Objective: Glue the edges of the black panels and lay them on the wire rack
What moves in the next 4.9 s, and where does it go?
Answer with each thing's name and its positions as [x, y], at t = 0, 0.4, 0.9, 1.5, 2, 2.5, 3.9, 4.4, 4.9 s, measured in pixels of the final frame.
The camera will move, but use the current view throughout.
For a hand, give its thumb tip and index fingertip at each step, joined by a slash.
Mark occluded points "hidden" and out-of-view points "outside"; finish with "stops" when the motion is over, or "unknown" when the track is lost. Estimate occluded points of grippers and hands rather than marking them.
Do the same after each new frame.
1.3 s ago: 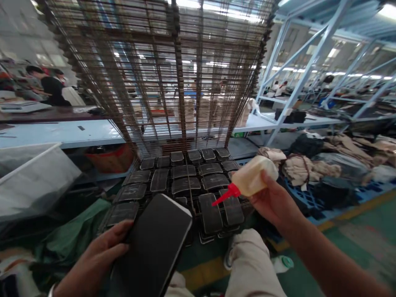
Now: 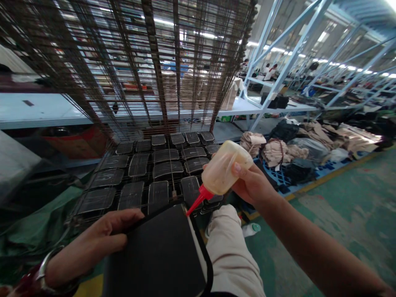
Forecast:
glue squeeze bottle with red nozzle: [224, 169] [229, 178] [235, 187] [235, 171] [230, 175] [221, 190] [228, 195] [215, 217] [225, 194]
black rounded panel: [160, 256] [155, 254] [151, 250] [152, 232] [155, 232] [153, 239] hidden [157, 212] [157, 214]
left hand: [133, 238]/[151, 226] [134, 236]/[151, 228] [129, 229]/[141, 217] [135, 224]/[137, 209] [143, 222]/[141, 206] [143, 221]/[142, 204] unknown
right hand: [234, 165]/[223, 161] [241, 174]/[224, 167] [248, 184]/[227, 172] [241, 167]/[236, 163] [236, 170]/[230, 168] [229, 187]/[221, 175] [232, 198]/[226, 180] [222, 223]/[213, 199] [230, 199]/[228, 177]

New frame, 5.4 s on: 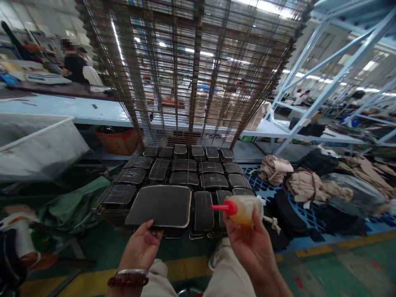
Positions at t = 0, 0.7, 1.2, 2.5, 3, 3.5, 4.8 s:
glue squeeze bottle with red nozzle: [243, 209] [209, 232] [219, 228] [266, 196] [263, 198] [255, 209] [249, 248]
right hand: [252, 203]/[242, 200] [217, 226]/[208, 223] [228, 218]/[213, 216] [276, 197]/[264, 189] [272, 194]/[264, 187] [264, 208]/[256, 194] [261, 264]/[241, 226]

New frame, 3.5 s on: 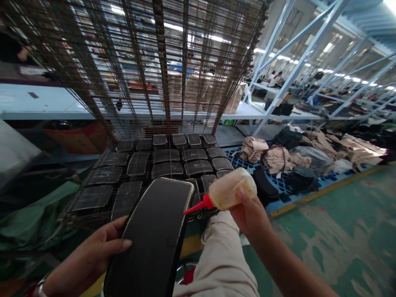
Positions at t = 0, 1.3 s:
glue squeeze bottle with red nozzle: [231, 190] [224, 228]
black rounded panel: [150, 237] [146, 230]
left hand: [135, 241]/[145, 220] [135, 225]/[140, 212]
right hand: [238, 187]/[232, 175] [234, 242]/[217, 209]

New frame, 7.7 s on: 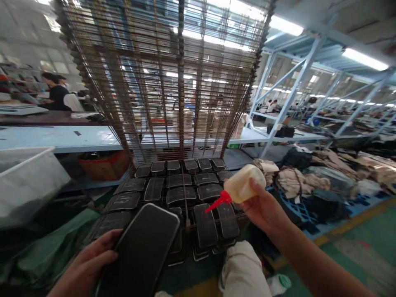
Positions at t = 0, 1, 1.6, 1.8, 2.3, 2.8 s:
glue squeeze bottle with red nozzle: [243, 184] [249, 189] [251, 195] [257, 201] [264, 203] [255, 197]
black rounded panel: hidden [196, 287] [192, 279] [190, 277] [185, 267] [183, 256]
right hand: [250, 179]/[244, 175] [258, 186]/[247, 182] [261, 193]/[246, 188] [267, 197]/[250, 191] [275, 201]/[255, 189] [262, 193]/[254, 186]

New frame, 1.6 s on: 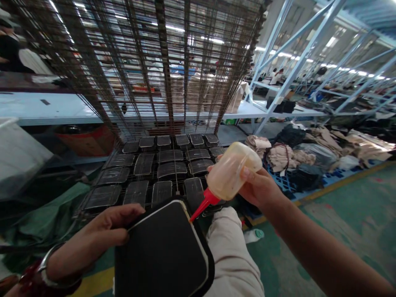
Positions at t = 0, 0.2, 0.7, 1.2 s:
glue squeeze bottle with red nozzle: [231, 172] [238, 177] [247, 180] [239, 173]
black rounded panel: [163, 252] [162, 250] [158, 240] [160, 229]
left hand: [136, 239]/[151, 228] [134, 235]/[150, 221] [133, 226]/[140, 205] [142, 226]/[143, 205]
right hand: [243, 169]/[227, 164] [250, 174]/[232, 167] [259, 178]/[239, 164] [246, 168]/[240, 161]

